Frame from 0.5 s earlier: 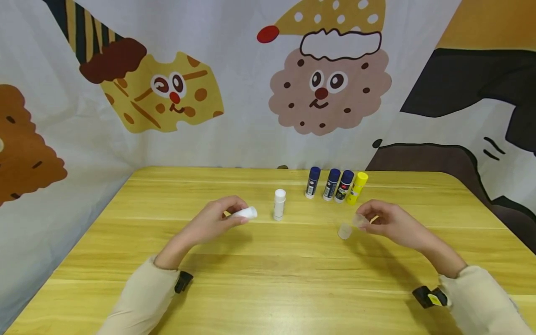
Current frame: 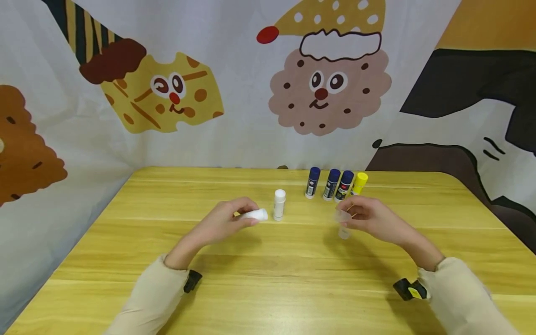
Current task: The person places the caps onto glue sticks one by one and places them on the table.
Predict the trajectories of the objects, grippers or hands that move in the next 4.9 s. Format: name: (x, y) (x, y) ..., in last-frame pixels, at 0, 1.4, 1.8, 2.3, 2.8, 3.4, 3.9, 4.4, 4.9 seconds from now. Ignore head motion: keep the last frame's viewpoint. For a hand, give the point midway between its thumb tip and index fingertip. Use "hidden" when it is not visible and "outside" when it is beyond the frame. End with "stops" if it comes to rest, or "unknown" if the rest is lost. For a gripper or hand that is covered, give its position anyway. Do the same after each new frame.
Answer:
white glue stick: (252, 216) (272, 230) (274, 232) (275, 234) (276, 234) stops
translucent cap: (343, 217) (301, 230) (297, 234) stops
left hand: (259, 218) (282, 234) (284, 237) stops
right hand: (341, 219) (301, 233) (297, 237) stops

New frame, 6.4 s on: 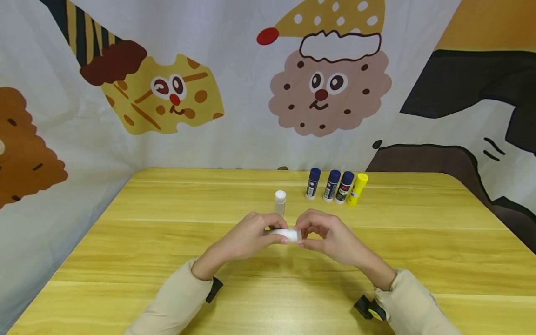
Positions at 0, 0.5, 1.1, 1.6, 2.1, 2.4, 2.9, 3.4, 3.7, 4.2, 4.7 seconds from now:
white glue stick: (282, 235) (283, 236) (283, 235) (282, 234) (284, 235) (288, 233) (299, 227) (322, 215) (334, 211) (349, 209) (358, 205)
translucent cap: (296, 235) (296, 237) (296, 234) (296, 232) (299, 232) (304, 229) (320, 221) (340, 209) (350, 203) (361, 199) (368, 194)
left hand: (289, 239) (290, 241) (289, 239) (289, 237) (290, 237) (290, 233) (285, 228) (281, 224) (279, 223) (274, 216) (270, 211)
right hand: (297, 240) (298, 242) (297, 239) (296, 236) (300, 236) (304, 233) (320, 224) (338, 211) (348, 206) (360, 200) (366, 193)

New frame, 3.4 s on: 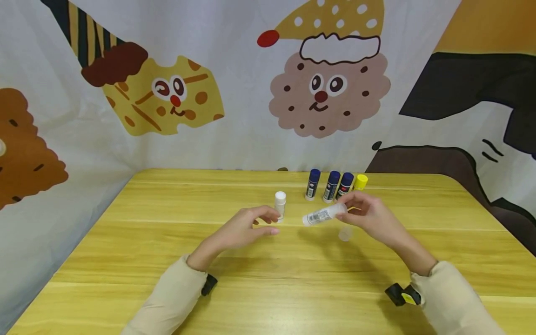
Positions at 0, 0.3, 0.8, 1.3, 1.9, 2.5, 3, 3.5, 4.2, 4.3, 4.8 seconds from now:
white glue stick: (322, 216) (334, 212) (348, 210) (358, 206) (368, 198) stops
translucent cap: (340, 209) (349, 204) (361, 199) (367, 195) (375, 186) stops
left hand: (281, 225) (279, 224) (274, 216) (270, 212) (271, 206) (274, 201) (276, 200) (281, 201) stops
right hand: (338, 212) (348, 207) (360, 200) (366, 194) (374, 184) (378, 181) (377, 181) (377, 181) (383, 181) stops

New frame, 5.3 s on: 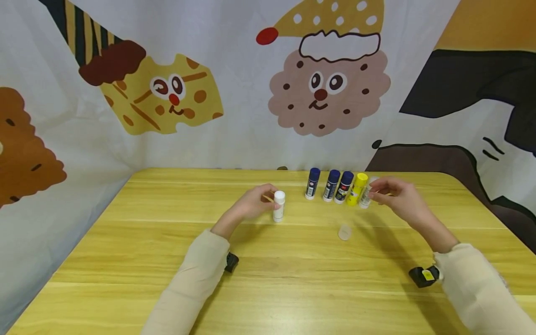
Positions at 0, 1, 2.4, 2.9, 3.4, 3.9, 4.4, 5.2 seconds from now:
white glue stick: (278, 207) (275, 207) (275, 210) (274, 211) (275, 212) (278, 213) (279, 215) (283, 217)
translucent cap: (345, 233) (345, 233) (345, 232) (345, 233) (344, 226) (342, 221) (337, 218) (329, 217)
left hand: (282, 201) (279, 201) (281, 205) (281, 206) (282, 206) (286, 208) (288, 210) (294, 214)
right hand: (372, 191) (354, 217) (348, 231) (347, 233) (347, 225) (344, 222) (337, 218) (327, 217)

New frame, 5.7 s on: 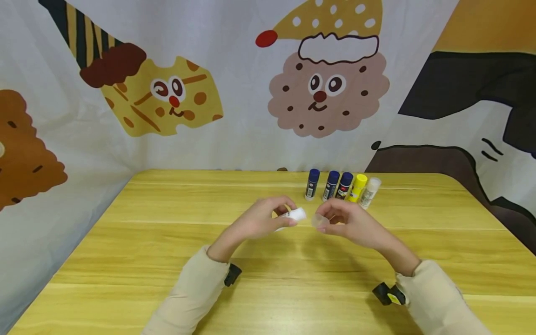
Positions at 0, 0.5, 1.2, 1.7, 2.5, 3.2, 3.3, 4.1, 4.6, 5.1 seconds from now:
white glue stick: (287, 219) (290, 220) (292, 221) (292, 223) (293, 224) stops
translucent cap: (321, 221) (317, 223) (317, 225) (316, 225) (314, 226) (313, 226) stops
left hand: (298, 219) (300, 222) (302, 225) (302, 227) stops
right hand: (319, 224) (316, 227) (314, 228) stops

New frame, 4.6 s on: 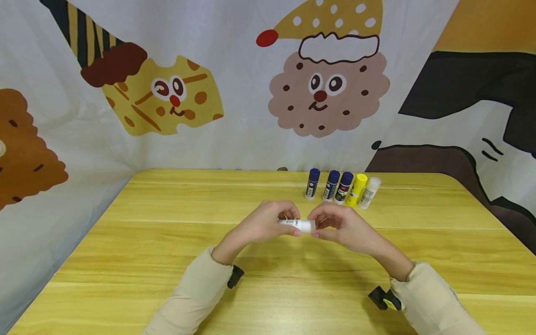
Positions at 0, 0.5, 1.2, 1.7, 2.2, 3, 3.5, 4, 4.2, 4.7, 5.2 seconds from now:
white glue stick: (296, 225) (296, 226) (296, 226) (295, 225) (295, 225) (296, 230) (309, 225) (333, 219) (343, 219) (364, 211) (375, 207)
translucent cap: (309, 226) (309, 227) (309, 226) (309, 226) (309, 225) (312, 224) (325, 218) (348, 213) (357, 210) (375, 203) (385, 197)

